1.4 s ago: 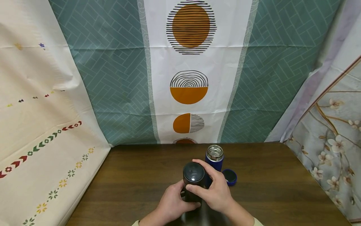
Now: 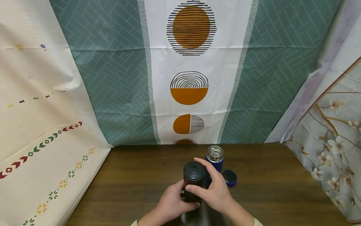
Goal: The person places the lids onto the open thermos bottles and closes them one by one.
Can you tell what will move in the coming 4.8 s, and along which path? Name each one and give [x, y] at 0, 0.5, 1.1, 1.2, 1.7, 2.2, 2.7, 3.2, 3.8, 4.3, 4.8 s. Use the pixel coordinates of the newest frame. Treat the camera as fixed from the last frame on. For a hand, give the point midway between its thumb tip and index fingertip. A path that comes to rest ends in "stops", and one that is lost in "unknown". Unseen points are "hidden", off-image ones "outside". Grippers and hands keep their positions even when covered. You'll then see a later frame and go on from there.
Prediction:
black thermos bottle: [193, 194] [194, 199] [194, 202] [194, 202] [194, 202] [194, 201] [194, 199] [194, 197] [193, 195] [192, 194] [191, 192]
black thermos lid: [194, 172] [196, 176] [196, 180] [196, 180] [195, 180] [195, 179] [195, 178] [195, 175] [194, 174] stops
left hand: [197, 193] [198, 199] [197, 203] [197, 203] [197, 203] [197, 202] [198, 199] [198, 196] [197, 195] stops
right hand: [190, 172] [191, 176] [191, 181] [191, 182] [191, 181] [191, 180] [190, 178] [190, 176] [189, 174] [188, 174] [187, 172]

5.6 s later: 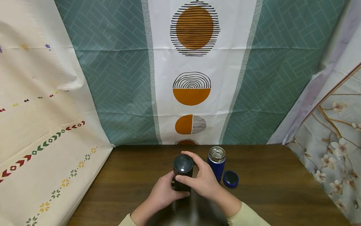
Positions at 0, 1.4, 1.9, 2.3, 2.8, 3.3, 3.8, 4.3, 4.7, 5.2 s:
black thermos bottle: [182, 183] [171, 170] [170, 168] stops
black thermos lid: [183, 165] [170, 152] [169, 150] stops
left hand: [186, 184] [173, 170] [172, 168] [171, 167] [171, 168] [171, 171] [170, 177] [168, 187] [172, 190] [183, 190]
right hand: [177, 164] [165, 152] [164, 149] [163, 149] [163, 148] [164, 151] [171, 156] [178, 165] [183, 175] [194, 184]

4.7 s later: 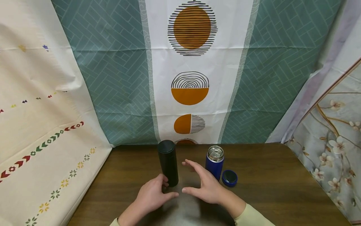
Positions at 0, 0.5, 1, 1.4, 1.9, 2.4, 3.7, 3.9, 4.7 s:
left hand: [171, 189] [182, 189] [191, 188] [199, 186] [205, 183] [210, 177] [214, 172] stops
right hand: [182, 174] [193, 183] [208, 187] [217, 186] [227, 180] [230, 175] [225, 181] stops

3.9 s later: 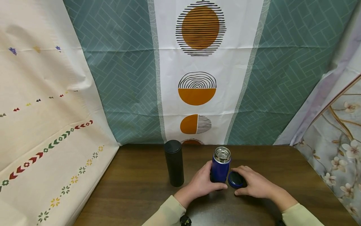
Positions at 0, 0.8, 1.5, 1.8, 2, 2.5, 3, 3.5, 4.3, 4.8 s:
blue thermos bottle: [220, 169] [220, 169] [216, 173] [214, 177] [212, 179] [207, 184] [202, 187] stops
blue thermos lid: [236, 180] [236, 180] [236, 180] [234, 180] [233, 179] [229, 177] [224, 173] [220, 165] [218, 162] [213, 166]
left hand: [221, 173] [221, 173] [218, 177] [215, 182] [213, 184] [208, 190] [205, 190] stops
right hand: [231, 181] [229, 180] [230, 180] [228, 180] [227, 179] [223, 178] [218, 174] [215, 168] [212, 164] [208, 168]

